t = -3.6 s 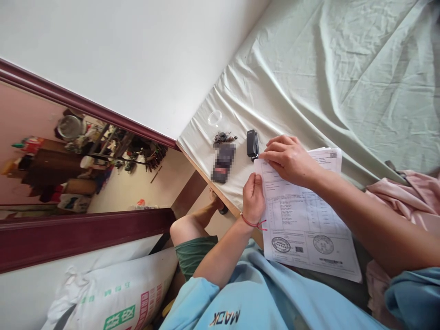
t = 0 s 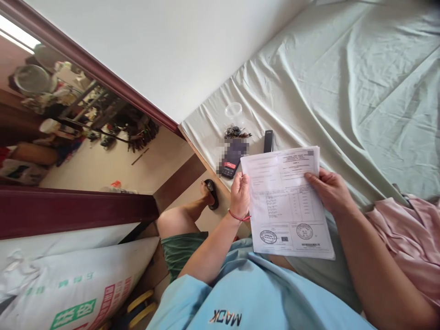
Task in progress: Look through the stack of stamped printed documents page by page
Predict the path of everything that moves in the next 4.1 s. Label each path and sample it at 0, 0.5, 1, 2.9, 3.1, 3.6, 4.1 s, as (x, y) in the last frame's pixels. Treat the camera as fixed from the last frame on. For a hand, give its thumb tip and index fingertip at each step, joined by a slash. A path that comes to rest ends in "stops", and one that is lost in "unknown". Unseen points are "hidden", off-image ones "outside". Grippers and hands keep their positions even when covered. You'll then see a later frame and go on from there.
stack of stamped printed documents: (287, 203) (285, 190) (287, 191) (284, 184) (284, 183) (288, 180) (287, 181)
right hand: (305, 174)/(299, 172) (311, 167)/(305, 168) (307, 170)/(304, 173) (309, 169)/(308, 173) (309, 169)/(309, 173) (314, 167)/(315, 169) (316, 168)/(318, 167)

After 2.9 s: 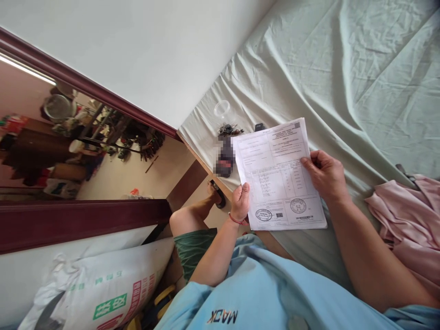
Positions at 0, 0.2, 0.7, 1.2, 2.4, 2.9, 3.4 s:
right hand: (301, 159)/(302, 162) (301, 159)/(303, 162) (306, 156)/(308, 158) (308, 156)/(311, 156) (290, 222)/(270, 209) (294, 165)/(288, 166) (305, 159)/(302, 157)

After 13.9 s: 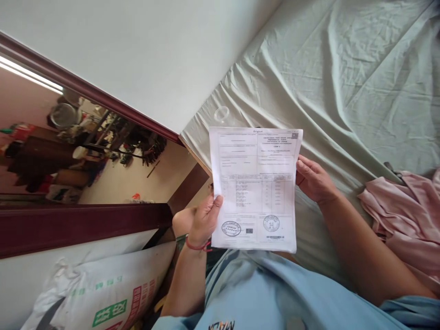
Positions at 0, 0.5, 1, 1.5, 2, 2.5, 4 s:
stack of stamped printed documents: (254, 189) (267, 186) (272, 196) (277, 210) (278, 203) (280, 199) (292, 193)
left hand: (224, 195)/(231, 191) (230, 186)/(241, 181) (247, 187)/(251, 180) (252, 199)/(258, 193) (255, 191)/(260, 191) (250, 177)/(252, 183) (261, 170)/(258, 178)
right hand: (294, 161)/(282, 155) (285, 170)/(281, 168) (287, 165)/(281, 167) (293, 160)/(289, 161) (289, 161)/(287, 168) (294, 158)/(300, 172) (311, 158)/(309, 164)

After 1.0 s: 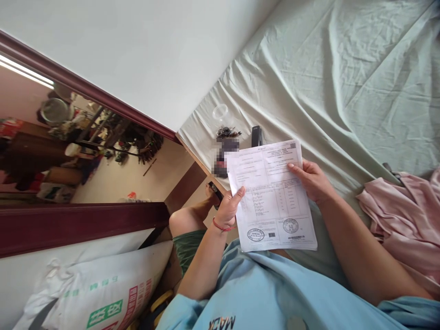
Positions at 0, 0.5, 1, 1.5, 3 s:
stack of stamped printed documents: (271, 196) (276, 210) (276, 203) (279, 199) (290, 193)
left hand: (246, 187)/(250, 179) (250, 199)/(256, 192) (253, 191)/(259, 191) (249, 177)/(250, 183) (259, 170)/(256, 177)
right hand: (286, 165)/(280, 167) (292, 160)/(288, 161) (288, 161)/(285, 168) (293, 158)/(298, 172) (310, 158)/(308, 164)

